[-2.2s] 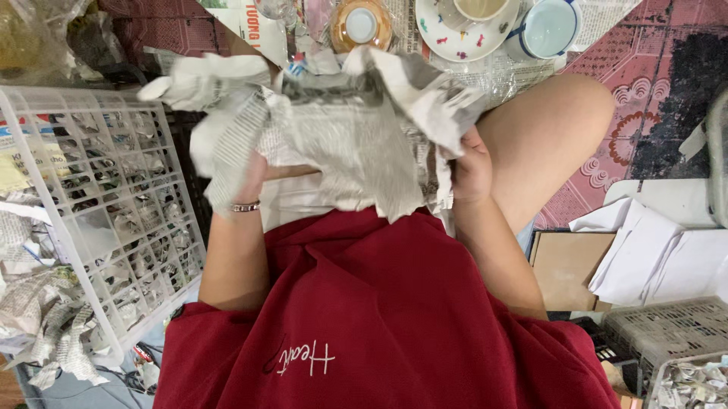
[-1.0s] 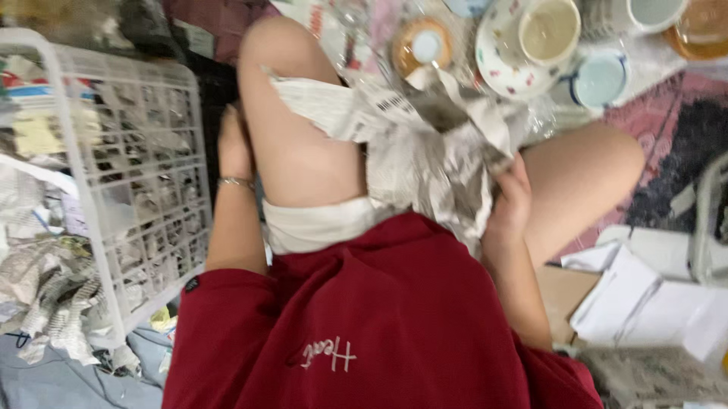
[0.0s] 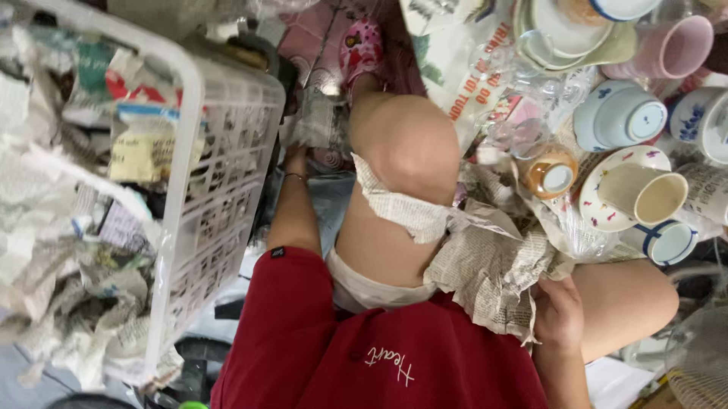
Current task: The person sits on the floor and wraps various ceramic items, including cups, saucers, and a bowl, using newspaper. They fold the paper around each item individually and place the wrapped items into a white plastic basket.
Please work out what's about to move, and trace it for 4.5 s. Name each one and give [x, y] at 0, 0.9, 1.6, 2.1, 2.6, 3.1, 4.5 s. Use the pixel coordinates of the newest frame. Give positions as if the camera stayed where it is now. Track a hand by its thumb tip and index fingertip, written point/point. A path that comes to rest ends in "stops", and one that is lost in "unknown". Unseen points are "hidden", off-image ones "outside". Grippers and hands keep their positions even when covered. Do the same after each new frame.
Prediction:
large crumpled newspaper sheet: [483, 252] [474, 254] [462, 263] [450, 276] [485, 275] [460, 283] [458, 250]
torn newspaper piece: [318, 120] [355, 257] [406, 314] [412, 319] [445, 309] [413, 246] [449, 285]
left hand: [306, 140]/[299, 139] [366, 327]/[370, 308] [492, 354]/[511, 342] [479, 336]/[485, 330] [481, 328]/[513, 302] [451, 262]/[442, 252] [497, 366]/[488, 357]
right hand: [545, 279]/[542, 254] [535, 279]/[525, 268] [506, 271]/[484, 247] [508, 238]/[496, 223] [527, 246]/[514, 226] [504, 224]/[502, 192] [515, 237]/[500, 226]

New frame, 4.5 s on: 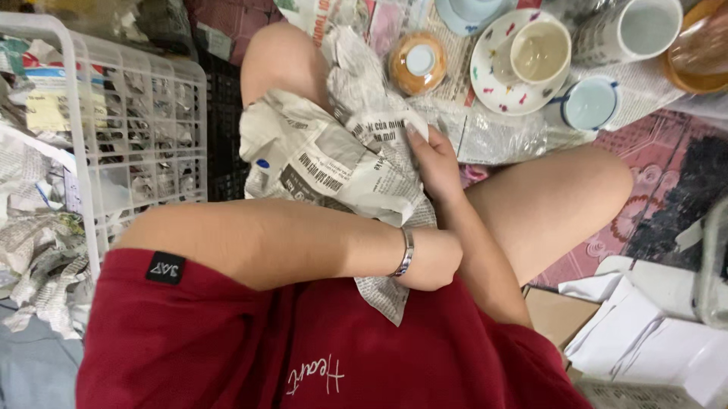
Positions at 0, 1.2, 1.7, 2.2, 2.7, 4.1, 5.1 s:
large crumpled newspaper sheet: [358, 153] [302, 162] [332, 163] [301, 147] [297, 125] [323, 135] [378, 125]
torn newspaper piece: [353, 187] [359, 182] [394, 151] [387, 138] [376, 139] [394, 190] [394, 206]
left hand: [424, 271]/[418, 267] [407, 272]/[420, 255] [387, 178]/[364, 152] [403, 187]/[374, 159] [369, 168]/[351, 161] [382, 199]/[389, 138] [385, 187]/[391, 166]
right hand: [413, 132]/[401, 128] [418, 180]/[390, 155] [444, 129]/[438, 127] [415, 150]/[415, 140] [428, 166]/[426, 155] [399, 152]/[403, 142] [454, 117]/[442, 105]

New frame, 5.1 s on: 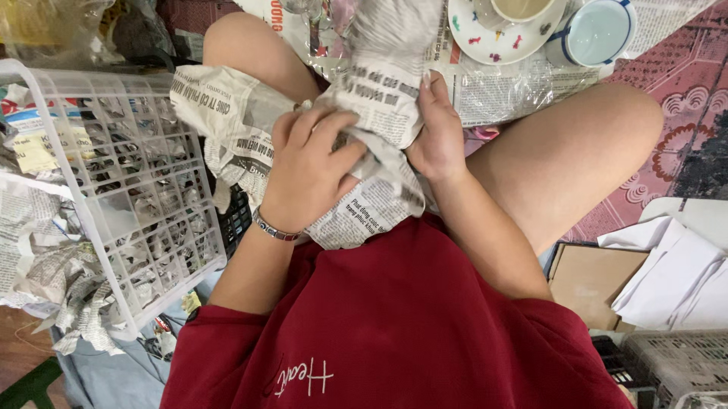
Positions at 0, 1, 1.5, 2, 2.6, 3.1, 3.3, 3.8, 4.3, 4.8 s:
large crumpled newspaper sheet: [341, 108] [360, 109] [310, 202] [319, 197] [355, 131] [335, 116] [345, 150] [337, 115] [329, 113] [328, 135]
torn newspaper piece: [370, 193] [329, 211] [373, 147] [376, 147] [292, 151] [283, 154] [197, 211] [273, 209] [300, 191] [167, 191]
left hand: [358, 174]/[358, 151] [333, 166]/[322, 156] [309, 139]/[298, 127] [329, 126]/[320, 112] [227, 186]/[242, 170] [223, 200]/[240, 174] [195, 228]/[212, 201] [214, 210]/[228, 197] [246, 162]/[269, 150] [131, 216]/[111, 191]
right hand: [426, 83]/[411, 71] [417, 96]/[408, 75] [416, 105]/[409, 78] [418, 92]/[406, 85] [421, 85]/[412, 75] [428, 84]/[416, 75] [444, 89]/[425, 76] [459, 87]/[448, 54] [453, 76]/[436, 50] [435, 74]/[418, 55]

